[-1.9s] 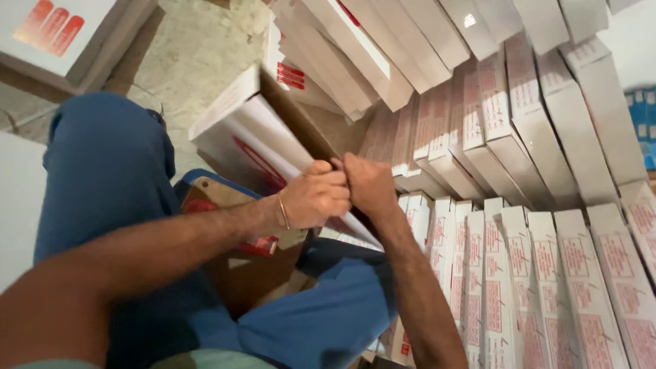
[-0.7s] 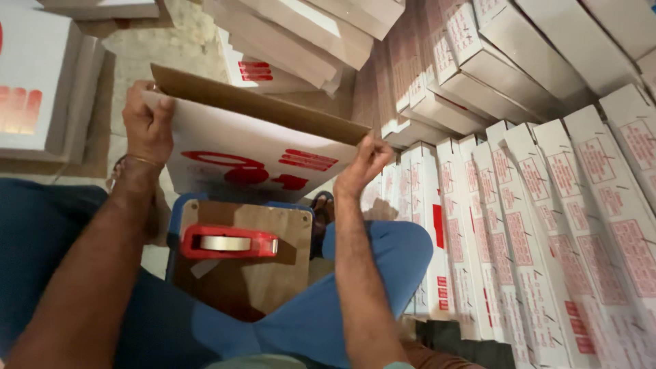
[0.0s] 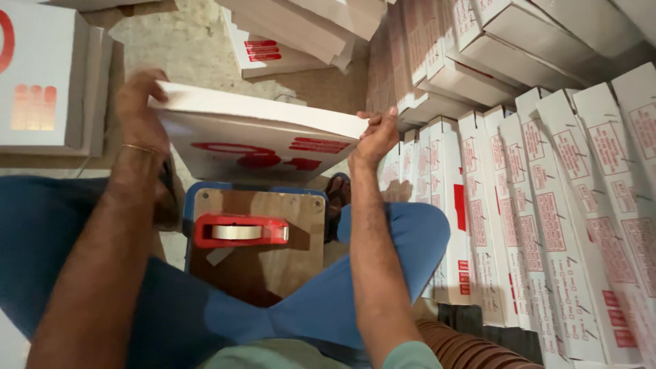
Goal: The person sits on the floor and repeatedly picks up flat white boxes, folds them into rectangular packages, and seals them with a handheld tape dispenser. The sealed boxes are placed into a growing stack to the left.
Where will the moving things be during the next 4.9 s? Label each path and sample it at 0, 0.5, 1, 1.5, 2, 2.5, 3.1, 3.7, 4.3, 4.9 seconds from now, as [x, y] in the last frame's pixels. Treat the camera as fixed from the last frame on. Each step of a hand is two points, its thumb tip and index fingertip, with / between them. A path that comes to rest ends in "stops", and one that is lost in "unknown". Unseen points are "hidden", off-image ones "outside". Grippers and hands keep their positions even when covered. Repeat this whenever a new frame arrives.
white cardboard box with red print: [261, 133] [238, 132] [239, 123] [240, 123] [245, 125] [256, 107] [283, 98] [293, 101] [308, 113] [296, 106]
left hand: [149, 79]/[159, 83] [294, 157]/[321, 121] [283, 132]/[304, 99] [287, 131]/[306, 94] [288, 116]/[315, 89] [286, 112]/[279, 62] [266, 120]/[251, 86] [278, 128]/[257, 96] [287, 139]/[269, 100] [269, 133]/[249, 93]
right hand: [395, 113]/[373, 125] [358, 112]/[356, 125] [267, 225]/[262, 218] [296, 210]/[297, 212] [318, 117]/[315, 129] [288, 199]/[285, 195] [295, 218]/[304, 215] [297, 161]/[299, 161] [304, 123]/[302, 132] [332, 112]/[343, 119]

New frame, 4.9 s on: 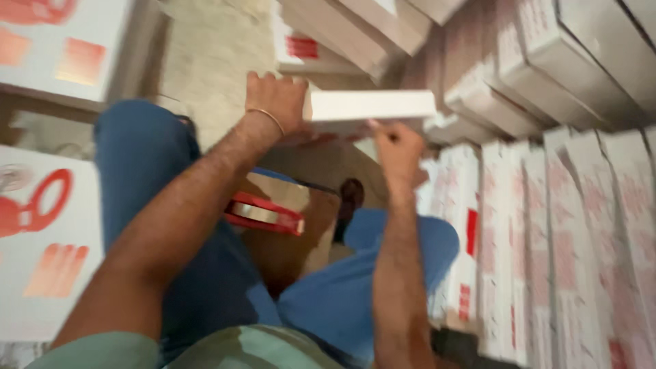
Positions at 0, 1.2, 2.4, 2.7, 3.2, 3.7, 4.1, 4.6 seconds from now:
white cardboard box with red print: [338, 113] [14, 26] stops
white cardboard box with red print: [46, 241] outside outside outside [238, 94] [287, 132] [287, 126] [273, 132]
left hand: [310, 132]/[299, 93] [115, 254]/[65, 258] [85, 233]/[75, 221] [31, 180]/[29, 177] outside [315, 119]/[344, 94] [325, 138]/[350, 123] [323, 154]/[332, 150]
right hand: [372, 123]/[381, 131] [399, 129]/[403, 140] [377, 137]/[382, 144] [375, 140]/[380, 145] [368, 140]/[394, 118] [356, 158]/[361, 160] [370, 147]/[370, 141] [348, 131]/[360, 132]

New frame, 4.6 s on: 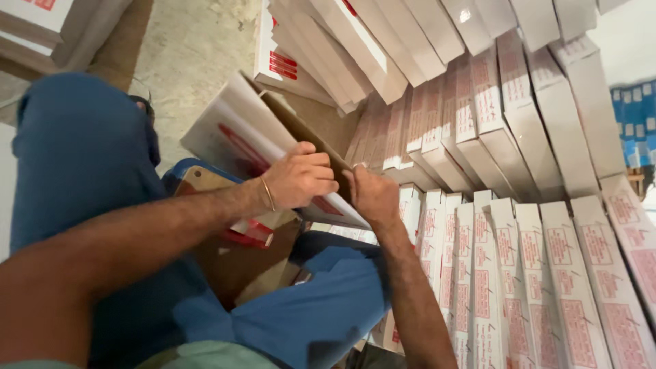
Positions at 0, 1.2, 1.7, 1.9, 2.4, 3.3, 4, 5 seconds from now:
white cardboard box with red print: [272, 154] [285, 144] [276, 140] [274, 140] [275, 153] [275, 137] [276, 138] [269, 150]
left hand: [324, 189]/[333, 188] [268, 91]/[253, 71] [248, 81]/[241, 75] [247, 77]/[226, 41] [255, 77]/[255, 85] [324, 161]/[351, 140] [326, 168]/[356, 144] [334, 176]/[363, 159]
right hand: [347, 172]/[357, 175] [385, 159]/[397, 158] [376, 174]/[385, 171] [378, 175]/[387, 175] [412, 184]/[389, 182] [257, 236]/[251, 230] [308, 214]/[309, 216] [330, 181]/[332, 193]

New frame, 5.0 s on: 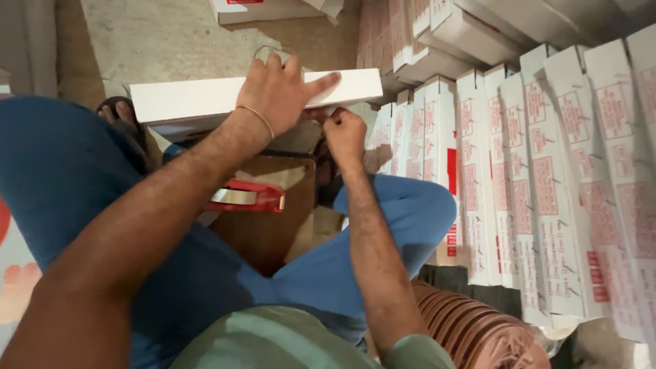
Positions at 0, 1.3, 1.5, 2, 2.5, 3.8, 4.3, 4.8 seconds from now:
white cardboard box with red print: [251, 103] [244, 54] [252, 59] [261, 71] [237, 59] outside stops
white cardboard box with red print: [14, 261] [14, 261] [14, 261] [14, 261] [14, 261] outside outside outside
left hand: [309, 108]/[335, 73] [220, 79]/[200, 39] [237, 94]/[206, 55] [247, 117]/[213, 75] [206, 94]/[168, 51] [46, 280]/[16, 277] [52, 293]/outside [47, 281]/[29, 316]
right hand: [318, 114]/[326, 126] [299, 170]/[296, 165] [268, 130]/[270, 130] [255, 95]/[257, 103] [270, 97]/[292, 113] [406, 94]/[404, 106] [396, 79]/[398, 94] [396, 83]/[398, 96]

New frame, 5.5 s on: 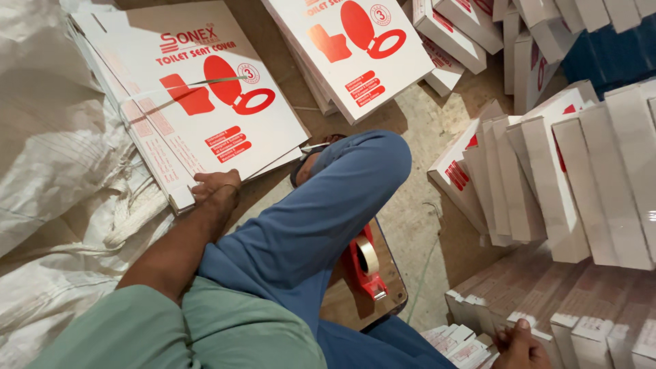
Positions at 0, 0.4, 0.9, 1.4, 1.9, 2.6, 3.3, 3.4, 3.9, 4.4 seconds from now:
white cardboard box with red print: [203, 94] [220, 83] [246, 23] [508, 211] [488, 249] [475, 232] [461, 208] [466, 208] [468, 229] [468, 231]
left hand: [235, 174]/[195, 182] [234, 169]/[211, 153] [310, 96]/[307, 100] [481, 122]/[492, 123] [486, 214]/[511, 157] [497, 250]/[511, 253] [496, 204]/[499, 179] [484, 142]/[470, 108] [463, 169]/[458, 155] [458, 157]/[461, 137]
right hand: [525, 324]/[512, 336] [524, 324]/[509, 333] [523, 319]/[510, 327] [543, 327]/[613, 358] [525, 324]/[535, 331] [520, 277]/[520, 279] [498, 231]/[511, 242] [502, 230]/[512, 242] [530, 289]/[556, 309] [520, 310]/[534, 314]

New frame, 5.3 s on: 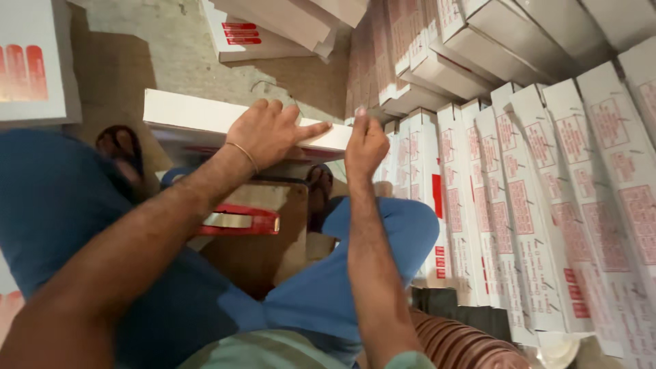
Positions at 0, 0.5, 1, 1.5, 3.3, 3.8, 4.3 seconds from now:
white cardboard box with red print: [246, 128] [242, 115] [245, 118] [252, 123] [234, 85] [260, 89] [263, 90]
left hand: [306, 156]/[331, 119] [293, 120]/[311, 88] [297, 124]/[315, 94] [294, 117]/[321, 89] [224, 112]/[198, 90] [235, 127]/[212, 100] [234, 88]/[218, 94]
right hand: [363, 113]/[356, 123] [268, 226]/[265, 220] [296, 211]/[298, 211] [324, 121]/[321, 127] [290, 199]/[295, 198] [243, 114]/[247, 126] [253, 122]/[270, 129]

